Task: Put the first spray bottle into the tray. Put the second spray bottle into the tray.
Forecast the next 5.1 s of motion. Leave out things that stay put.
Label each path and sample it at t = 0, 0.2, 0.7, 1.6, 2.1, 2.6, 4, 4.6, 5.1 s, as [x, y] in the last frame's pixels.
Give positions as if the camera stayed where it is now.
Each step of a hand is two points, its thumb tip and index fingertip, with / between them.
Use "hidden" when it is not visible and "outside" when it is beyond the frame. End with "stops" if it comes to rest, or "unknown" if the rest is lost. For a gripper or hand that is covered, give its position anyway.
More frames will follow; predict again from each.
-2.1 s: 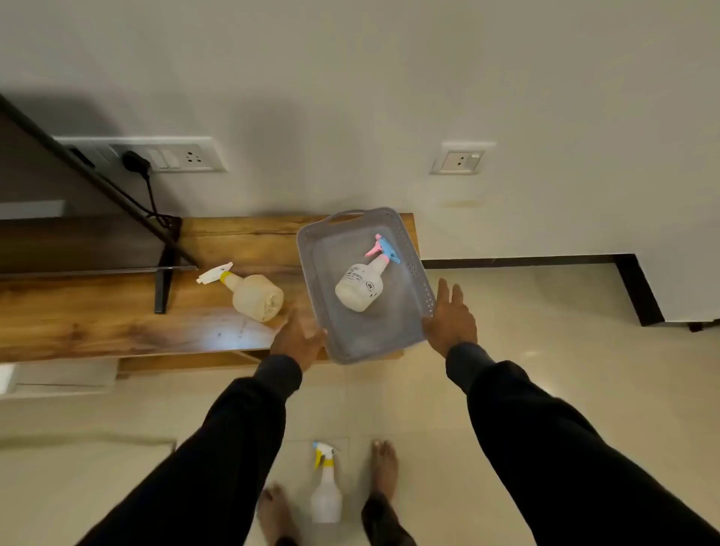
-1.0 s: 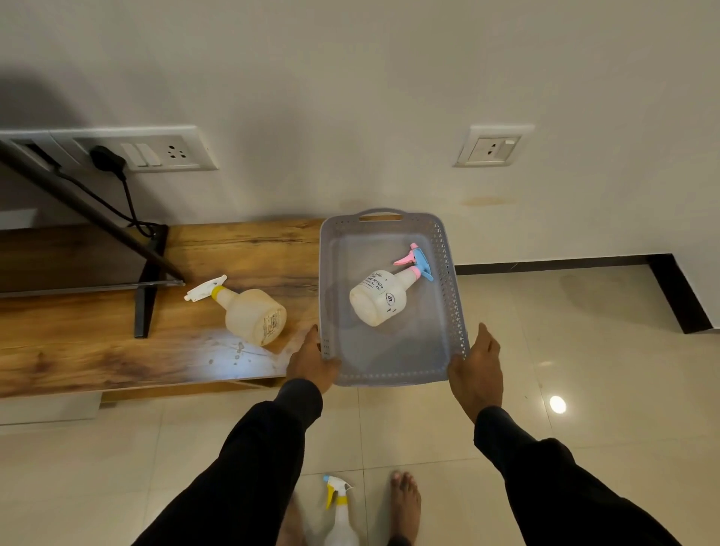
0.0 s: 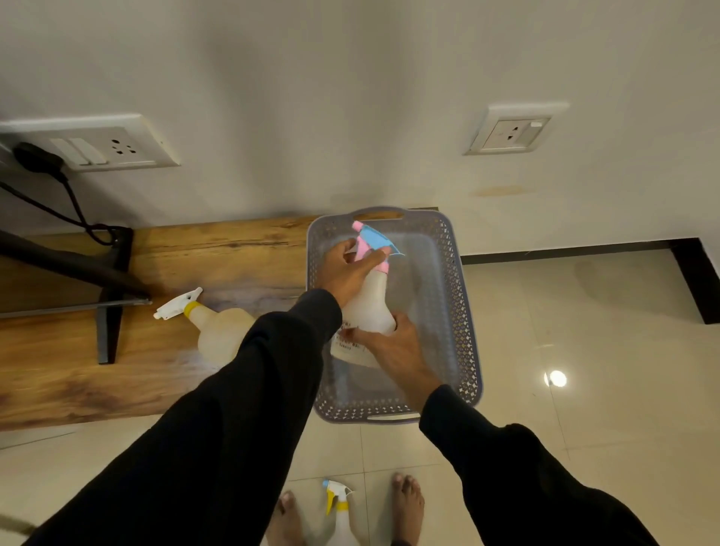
spray bottle with pink and blue trigger: [366, 310] [375, 312] [398, 312] [407, 302] [416, 244] [416, 245] [417, 239] stops
yellowish spray bottle with white trigger: [219, 331] [219, 331] [219, 331] [219, 331] [219, 331] [219, 331] [209, 327] [226, 343] [297, 255]
left hand: [386, 252]/[370, 249] [398, 261]/[386, 253] [396, 251]/[385, 242] [422, 245]/[420, 227] [433, 228]/[423, 210] [431, 232]/[423, 214] [184, 327]/[189, 330] [200, 304]/[205, 307] [256, 169]/[270, 170]
right hand: [344, 332]/[376, 312] [356, 348]/[390, 309] [366, 364]/[423, 317] [376, 340]/[418, 297] [391, 264]/[439, 235] [393, 261]/[436, 237] [185, 357]/[230, 299] [183, 379]/[244, 320] [232, 306]/[330, 236]

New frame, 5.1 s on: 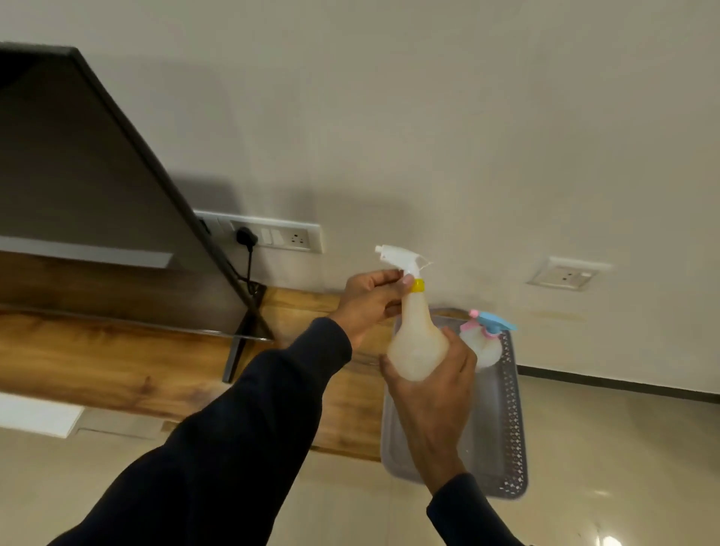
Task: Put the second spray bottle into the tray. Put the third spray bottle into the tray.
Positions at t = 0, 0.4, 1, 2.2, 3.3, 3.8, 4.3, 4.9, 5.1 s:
yellowish spray bottle with white trigger: [416, 334] [471, 343] [471, 362] [437, 376] [422, 335] [422, 333] stops
left hand: [411, 282]/[411, 281] [499, 299]/[487, 283] [502, 299]/[496, 288] [457, 351]/[454, 329] [433, 330]/[425, 313] [431, 343]/[420, 313] [405, 403]/[379, 344] outside/[338, 504] outside/[329, 545]
right hand: [379, 357]/[445, 328] [428, 359]/[512, 347] [463, 404]/[511, 354] [414, 416]/[458, 375] [409, 350]/[436, 327] [410, 355]/[441, 333] [430, 395]/[466, 369] outside outside

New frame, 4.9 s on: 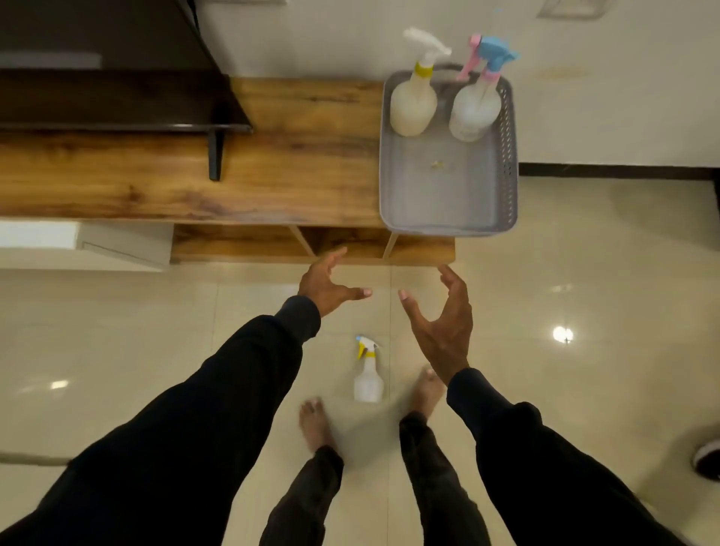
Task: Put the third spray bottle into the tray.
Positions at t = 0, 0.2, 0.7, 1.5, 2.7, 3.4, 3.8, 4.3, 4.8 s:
white spray bottle with yellow trigger and blue tip: [368, 376] [368, 376] [368, 376] [374, 356] [424, 211] [449, 162] [422, 158] [410, 160] [411, 167]
left hand: [372, 298]/[343, 257] [364, 333]/[341, 302] [363, 346]/[350, 341] [373, 334]/[369, 330] [441, 148]/[433, 136] [462, 127]/[455, 110] [429, 130]/[426, 116] [415, 132]/[412, 121] [419, 143]/[416, 129]
right hand: [400, 299]/[435, 275] [377, 354]/[407, 335] [357, 383]/[387, 374] [358, 378]/[381, 358] [377, 250]/[449, 203] [423, 192]/[464, 149] [399, 182]/[433, 151] [392, 180]/[425, 151] [391, 181]/[425, 156]

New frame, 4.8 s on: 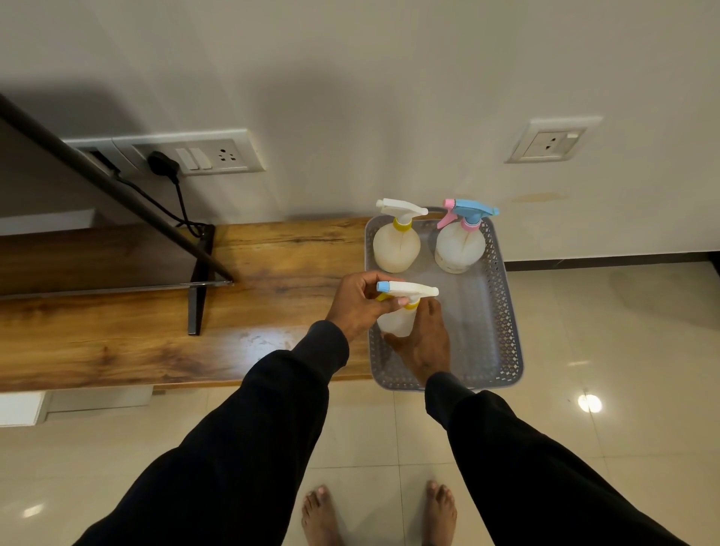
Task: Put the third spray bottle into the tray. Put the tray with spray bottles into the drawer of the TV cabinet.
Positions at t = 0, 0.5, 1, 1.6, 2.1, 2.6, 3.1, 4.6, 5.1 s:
grey plastic tray: [441, 299] [441, 299] [440, 302] [440, 303] [442, 326] [454, 382] [454, 458] [478, 501] [460, 438]
spray bottle with pink and blue trigger: [460, 241] [460, 241] [460, 241] [459, 243] [460, 258] [475, 295] [482, 360] [492, 431] [472, 384]
yellowish spray bottle with white trigger: [397, 241] [397, 241] [397, 241] [396, 243] [393, 260] [398, 297] [400, 360] [433, 432] [424, 385]
white spray bottle with yellow trigger and blue tip: [399, 315] [402, 312] [402, 312] [402, 313] [402, 336] [406, 391] [404, 468] [442, 511] [431, 446]
left hand: [404, 304]/[401, 286] [346, 338]/[337, 284] [388, 350]/[381, 323] [373, 357]/[378, 334] [370, 387]/[380, 359] [381, 441]/[378, 412] [381, 512]/[371, 480] outside/[416, 525] [409, 482]/[408, 459]
right hand: [380, 329]/[414, 298] [423, 348]/[457, 301] [504, 352]/[528, 324] [513, 357]/[504, 345] [518, 377]/[511, 364] [546, 452]/[531, 426] [548, 539]/[536, 505] outside/[542, 538] [519, 490]/[511, 468]

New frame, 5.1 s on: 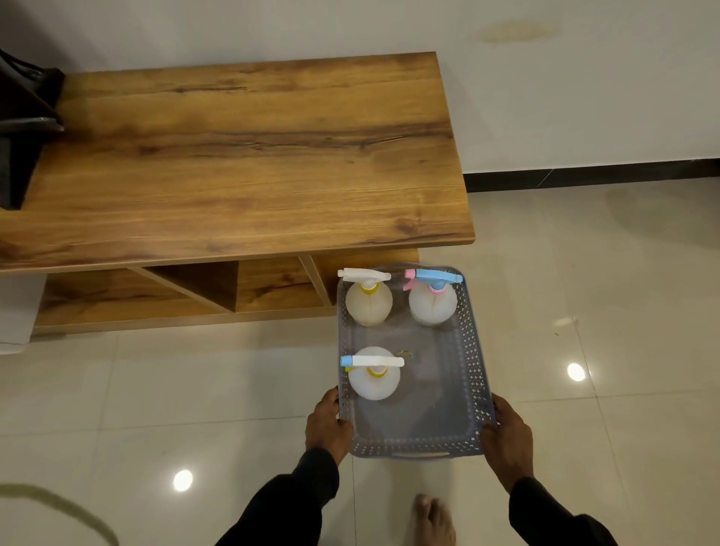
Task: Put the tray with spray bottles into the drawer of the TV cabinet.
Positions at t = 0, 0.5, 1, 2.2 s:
grey plastic tray: [413, 361] [399, 316] [392, 299] [389, 283]
spray bottle with pink and blue trigger: [433, 298] [414, 262] hidden hidden
yellowish spray bottle with white trigger: [369, 298] [357, 267] hidden hidden
white spray bottle with yellow trigger and blue tip: [375, 373] [364, 320] [359, 288] [356, 267]
left hand: [345, 419]/[348, 393] [352, 350]/[344, 338] [339, 322]/[345, 327] [341, 295]/[337, 298]
right hand: [489, 424]/[480, 400] [462, 349]/[455, 335] [447, 312]/[445, 307] [436, 285]/[430, 274]

